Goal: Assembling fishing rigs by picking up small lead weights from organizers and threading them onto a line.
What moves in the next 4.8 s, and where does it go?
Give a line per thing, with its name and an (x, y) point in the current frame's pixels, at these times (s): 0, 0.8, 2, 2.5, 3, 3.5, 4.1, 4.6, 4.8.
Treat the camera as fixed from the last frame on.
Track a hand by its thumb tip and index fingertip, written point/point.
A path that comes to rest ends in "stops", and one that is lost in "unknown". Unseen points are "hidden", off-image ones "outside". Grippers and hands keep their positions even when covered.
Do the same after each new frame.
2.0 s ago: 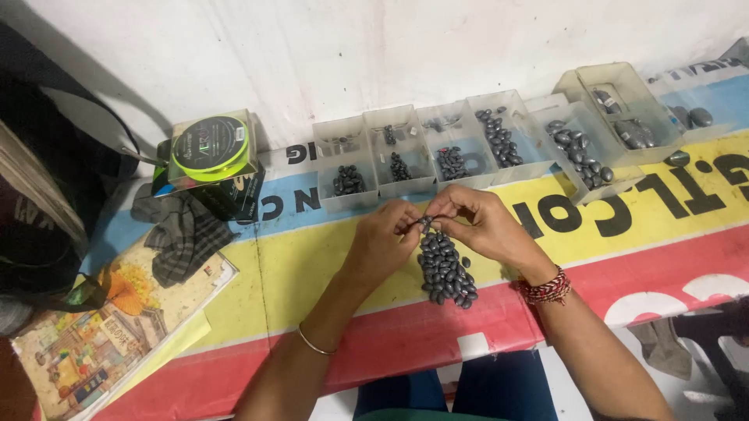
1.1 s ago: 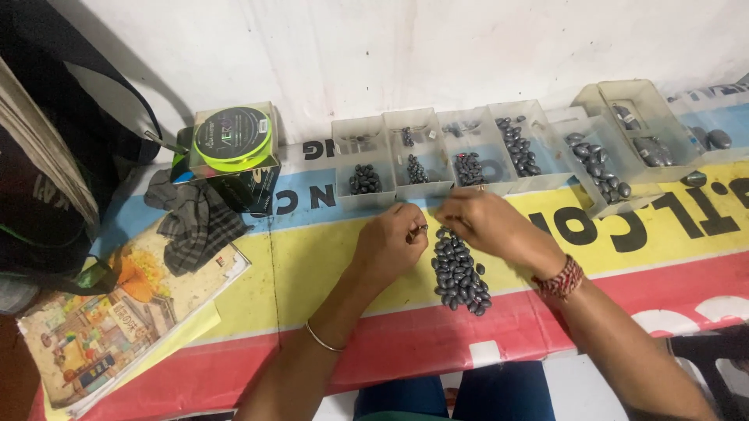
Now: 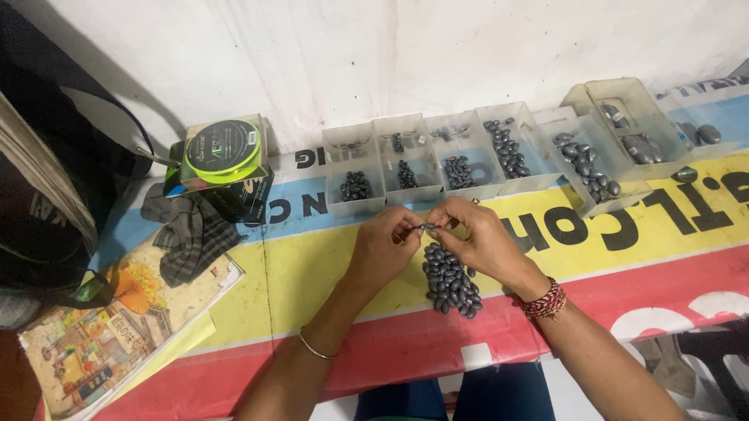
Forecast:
small oval lead weight: (431, 226) (429, 225) (434, 223) (443, 215) (447, 228) (438, 232) (437, 224) (449, 216) (446, 221)
left hand: (417, 233)/(419, 225) (388, 198)/(389, 193) (424, 222)/(426, 211) (380, 193)/(384, 189) (433, 243)/(435, 239) (423, 229)/(430, 225) (419, 223)/(422, 215) (437, 237)/(443, 235) (435, 241)/(439, 238)
right hand: (432, 234)/(429, 222) (429, 234)/(428, 220) (435, 232)/(431, 219) (445, 226)/(443, 214) (450, 234)/(452, 228) (440, 240)/(439, 232) (438, 235)/(434, 221) (453, 224)/(452, 218) (448, 228)/(447, 219)

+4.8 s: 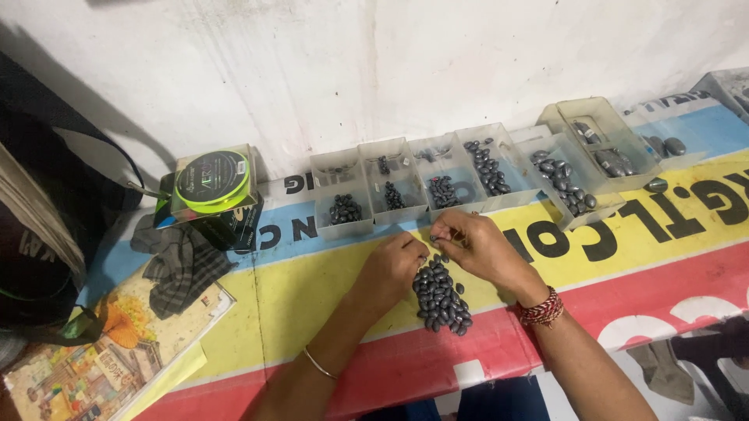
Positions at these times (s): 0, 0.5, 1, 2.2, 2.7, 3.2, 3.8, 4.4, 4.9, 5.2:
left hand: (424, 258)/(428, 255) (418, 246)/(417, 241) (354, 213)/(355, 198) (419, 267)/(417, 259) (401, 261)/(396, 258) (402, 267)/(403, 264) (406, 260)/(409, 255) (406, 251)/(406, 243) (366, 213)/(366, 208) (396, 241)/(397, 234)
right hand: (435, 245)/(434, 236) (426, 250)/(425, 240) (429, 250)/(426, 238) (423, 252)/(420, 239) (358, 247)/(353, 246) (521, 413)/(478, 411) (445, 264)/(436, 261) (417, 254)/(412, 243) (417, 258)/(413, 243) (419, 256)/(417, 239)

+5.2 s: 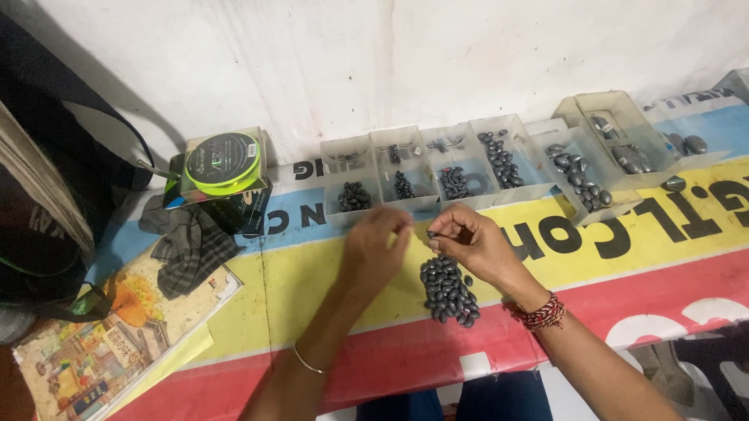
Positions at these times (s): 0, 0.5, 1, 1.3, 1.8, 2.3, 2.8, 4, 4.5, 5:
small oval lead weight: hidden (425, 236) (428, 236) (426, 241) (408, 249) (402, 236) hidden hidden hidden hidden
left hand: (408, 228)/(409, 222) (427, 238)/(423, 236) (425, 240)/(421, 233) (427, 246)/(423, 241) (412, 252)/(403, 250) (405, 241)/(401, 236) (384, 204)/(377, 196) (407, 249)/(406, 249) (415, 229)/(418, 224) (389, 209)/(390, 203)
right hand: (431, 244)/(430, 228) (428, 247)/(429, 230) (434, 245)/(431, 227) (433, 238)/(431, 226) (380, 187)/(381, 184) (435, 266)/(429, 265) (433, 245)/(430, 236) (437, 257)/(429, 256) (427, 236)/(421, 226) (424, 226)/(422, 218)

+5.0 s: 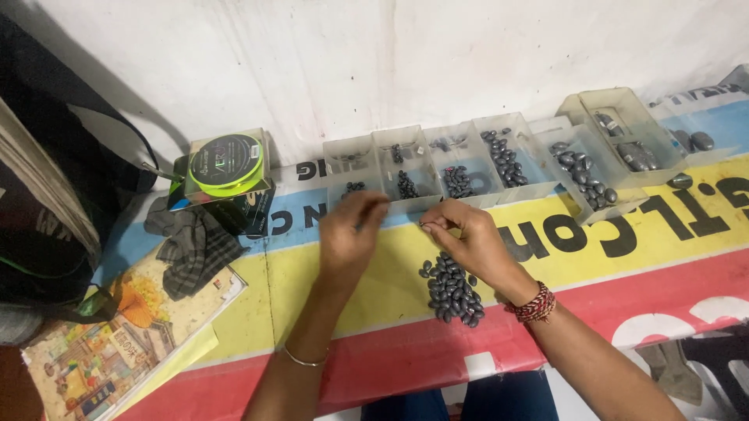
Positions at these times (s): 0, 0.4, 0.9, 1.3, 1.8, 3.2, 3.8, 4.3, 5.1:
small oval lead weight: (423, 226) (444, 221) (434, 235) (430, 232) (438, 229) (444, 221) (437, 244) (436, 241) hidden
small oval lead weight: hidden hidden hidden hidden hidden hidden (429, 246) (425, 246) (417, 256)
left hand: (387, 208)/(389, 202) (425, 261)/(424, 255) (424, 237)/(425, 231) (419, 232)/(419, 227) (420, 275)/(427, 269) (403, 227)/(406, 223) (427, 253)/(425, 247) (426, 252)/(424, 245) (417, 258)/(414, 255)
right hand: (423, 225)/(421, 217) (444, 225)/(440, 216) (437, 240)/(429, 228) (431, 239)/(427, 226) (436, 235)/(434, 224) (443, 229)/(440, 218) (442, 249)/(436, 240) (437, 247)/(434, 238) (445, 249)/(432, 256)

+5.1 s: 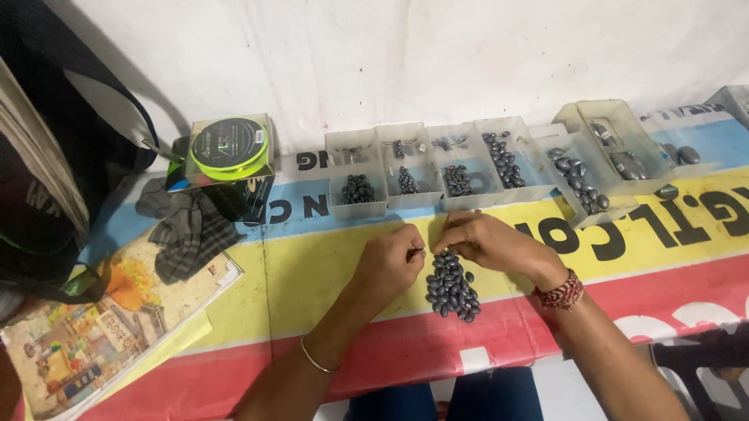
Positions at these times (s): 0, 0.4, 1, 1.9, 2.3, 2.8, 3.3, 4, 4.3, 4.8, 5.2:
small oval lead weight: hidden hidden hidden (435, 241) (451, 230) (448, 241) (442, 242) hidden hidden hidden hidden
small oval lead weight: hidden hidden hidden hidden hidden (433, 244) (432, 244) (417, 248) (411, 244) (422, 238) (425, 240)
left hand: (419, 254)/(416, 251) (418, 254)/(418, 251) (418, 254)/(419, 249) (383, 196)/(385, 193) (428, 248)/(434, 241) (429, 248)/(430, 242) (430, 250)/(429, 242) (414, 253)/(411, 246) (408, 249)/(406, 244) (419, 244)/(417, 237) (423, 245)/(420, 239)
right hand: (449, 245)/(435, 251) (450, 251)/(441, 250) (448, 256)/(444, 251) (438, 248)/(434, 237) (451, 240)/(449, 227) (450, 249)/(447, 238) (445, 248)/(443, 238) (396, 192)/(393, 187) (431, 267)/(428, 262) (434, 246)/(433, 232) (433, 247)/(431, 230)

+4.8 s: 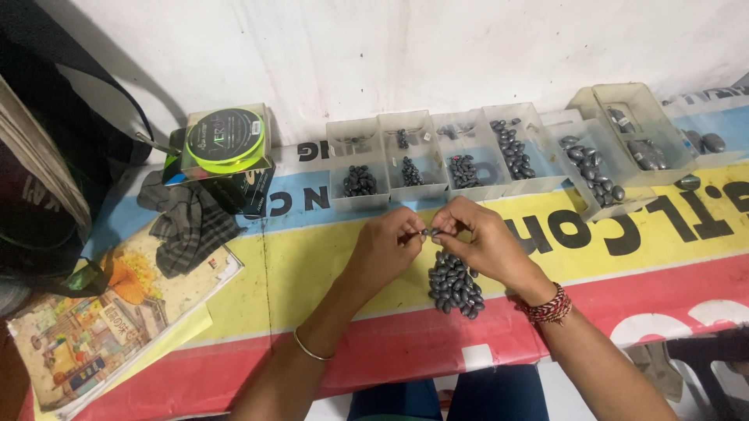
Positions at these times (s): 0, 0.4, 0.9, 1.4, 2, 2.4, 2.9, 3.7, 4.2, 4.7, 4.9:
small oval lead weight: (434, 232) (436, 232) (436, 233) (451, 224) (452, 230) (445, 232) hidden hidden hidden hidden hidden
small oval lead weight: hidden hidden hidden hidden hidden (436, 232) (431, 256) (421, 301) (426, 305) hidden hidden
small oval lead weight: hidden hidden hidden hidden hidden hidden hidden hidden (435, 303) (469, 294) (484, 293)
left hand: (422, 239)/(419, 231) (426, 240)/(423, 233) (426, 238)/(423, 232) (401, 211)/(404, 204) (434, 251)/(439, 239) (433, 239)/(432, 224) (425, 263)/(431, 256) (417, 306)/(422, 296) (427, 312)/(425, 301) (407, 274)/(410, 266) (367, 185)/(370, 178)
right hand: (436, 241)/(435, 227) (435, 242)/(433, 225) (435, 241)/(434, 228) (450, 230)/(447, 218) (453, 239)/(447, 221) (445, 243)/(443, 221) (414, 218)/(409, 208) (435, 282)/(429, 276) (442, 306)/(440, 299) (467, 306)/(473, 295) (485, 300)/(489, 289)

